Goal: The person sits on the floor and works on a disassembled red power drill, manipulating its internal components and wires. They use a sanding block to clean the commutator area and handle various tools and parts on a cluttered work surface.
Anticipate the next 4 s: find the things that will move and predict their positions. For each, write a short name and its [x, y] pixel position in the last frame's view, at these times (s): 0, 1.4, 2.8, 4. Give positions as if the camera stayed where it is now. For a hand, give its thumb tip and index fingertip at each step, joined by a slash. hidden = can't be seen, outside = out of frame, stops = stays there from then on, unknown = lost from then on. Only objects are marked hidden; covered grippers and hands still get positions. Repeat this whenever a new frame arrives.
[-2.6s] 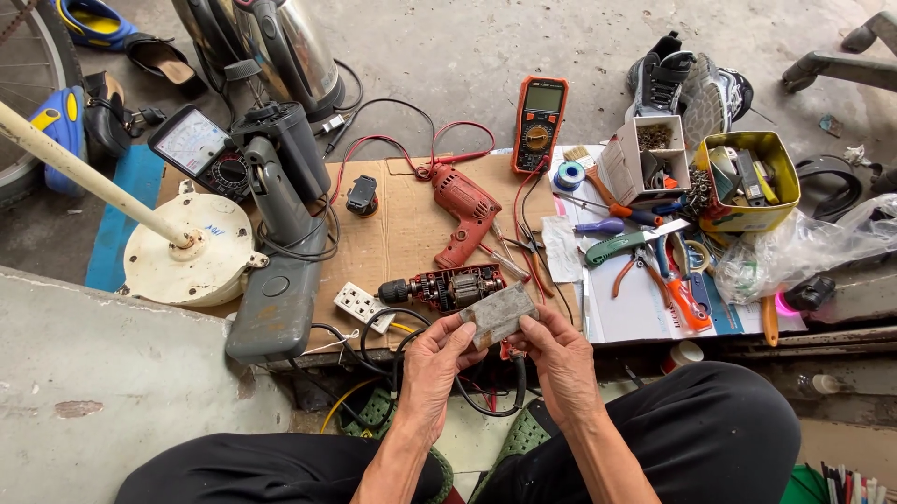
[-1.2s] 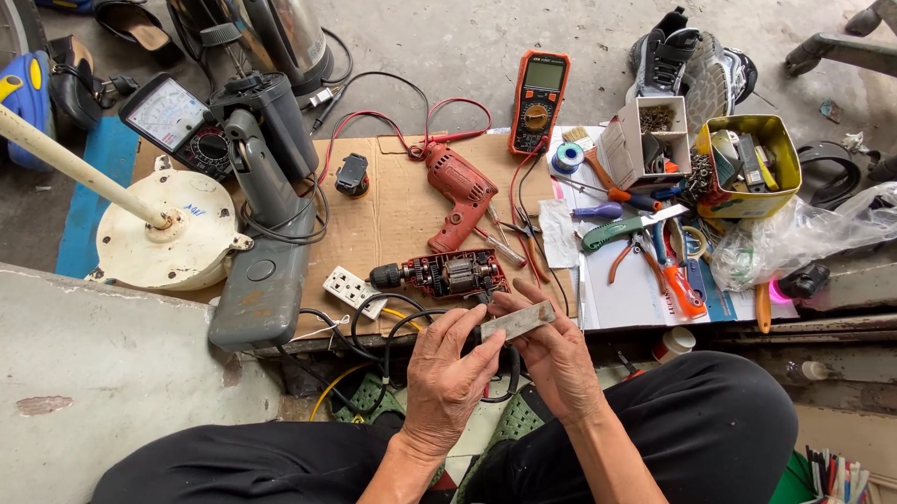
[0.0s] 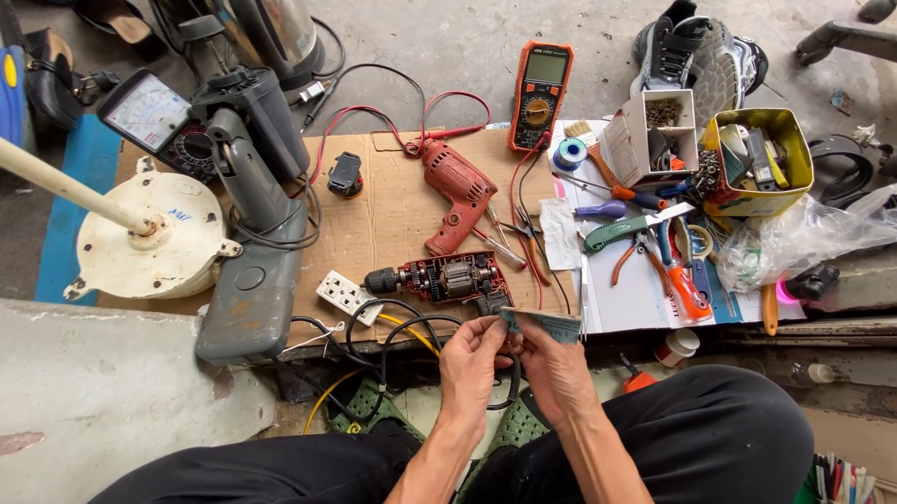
folded piece of sandpaper: [544, 325] [508, 272] [501, 272] [503, 266]
left hand: [503, 320]/[503, 321] [442, 287]/[432, 255] [444, 301]/[429, 258] [446, 281]/[431, 255]
right hand: [519, 320]/[519, 320] [483, 265]/[492, 266] [480, 262]/[504, 252] [487, 258]/[503, 251]

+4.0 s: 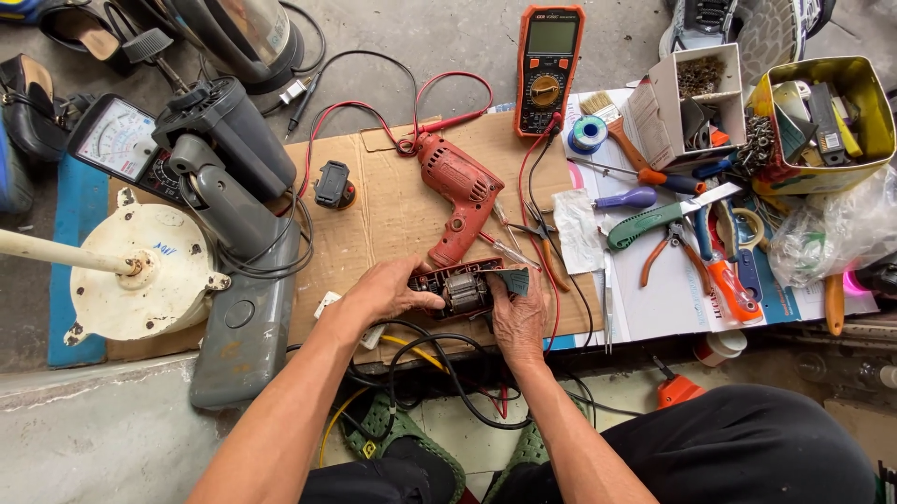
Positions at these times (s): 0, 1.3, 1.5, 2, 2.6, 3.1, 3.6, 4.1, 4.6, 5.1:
folded piece of sandpaper: [512, 280] [514, 280] [525, 282] [560, 326] [519, 272] [513, 274] [525, 276] [563, 265] [634, 269] [634, 269]
red drill housing cover: [464, 186] [464, 186] [464, 186] [464, 186] [464, 186] [464, 186] [464, 186] [464, 186] [464, 185] [472, 168]
left hand: [446, 306]/[431, 273] [447, 338]/[430, 284] [448, 337]/[428, 280] [520, 341]/[521, 339] [436, 294]/[421, 264] [441, 304]/[428, 272] [449, 305]/[432, 274] [454, 322]/[426, 268] [475, 251]/[439, 230] [487, 233]/[457, 223]
right hand: [492, 273]/[511, 262] [493, 271]/[516, 260] [491, 261]/[504, 288] [518, 323]/[525, 332] [487, 274]/[504, 278] [486, 278]/[512, 275] [492, 282]/[508, 275] [529, 263]/[541, 269] [475, 213]/[510, 182] [465, 192]/[482, 140]

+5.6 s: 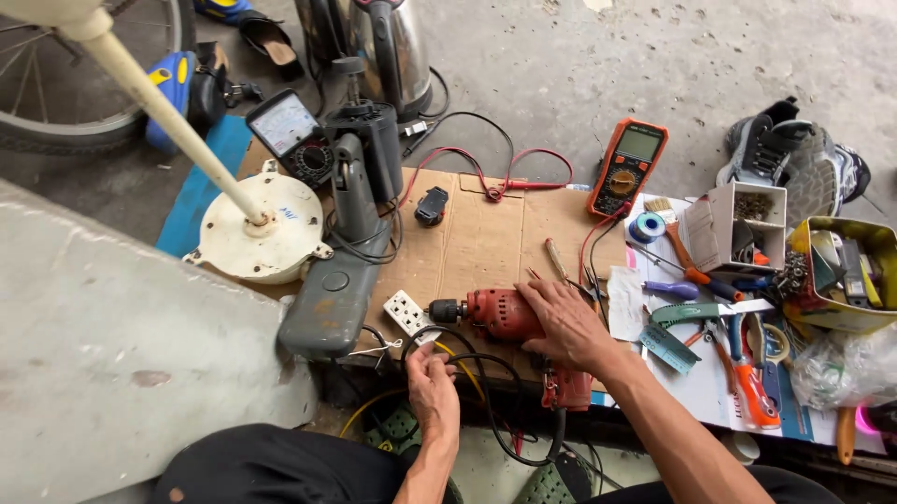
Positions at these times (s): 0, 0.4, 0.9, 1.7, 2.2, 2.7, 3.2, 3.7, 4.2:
red corded power drill body: [513, 319] [506, 325] [514, 324] [522, 333] [522, 337] [521, 344] [522, 337] [510, 327] [511, 327]
red drill housing cover: [516, 314] [508, 319] [524, 322] [534, 334] [536, 339] [533, 345] [531, 338] [512, 323] [513, 323]
left hand: [431, 362]/[432, 345] [438, 364]/[436, 350] [493, 346]/[483, 293] [483, 349]/[511, 302] [497, 354]/[518, 317] [494, 356]/[519, 318] [483, 350]/[484, 319] [482, 296]/[473, 311] [488, 291]/[485, 310]
right hand: [524, 348]/[520, 281] [520, 355]/[506, 293] [554, 349]/[578, 313] [527, 393]/[546, 389] [551, 380]/[541, 387] [549, 392]/[534, 390] [554, 392]/[549, 391] [488, 342]/[522, 301] [502, 343]/[529, 305]

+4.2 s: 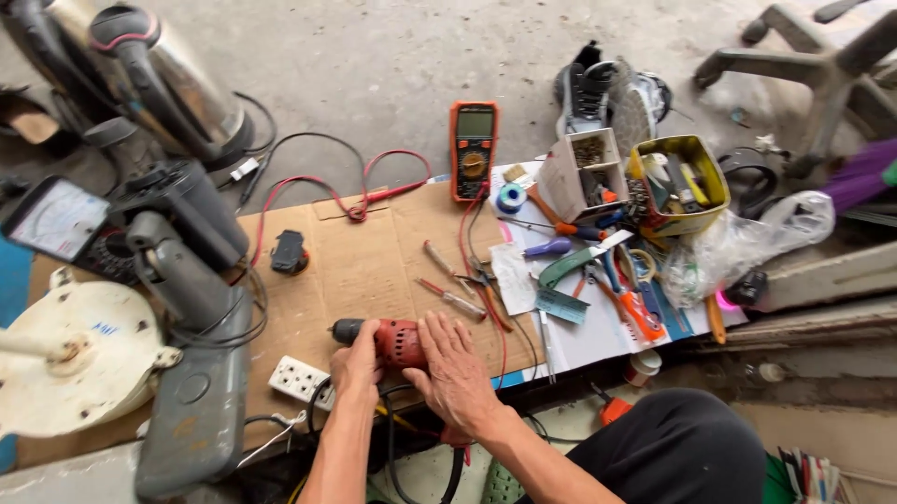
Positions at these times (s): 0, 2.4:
left hand: [377, 322]/[382, 340] [358, 371]/[359, 364]
right hand: [407, 372]/[420, 322] [791, 382]/[766, 305]

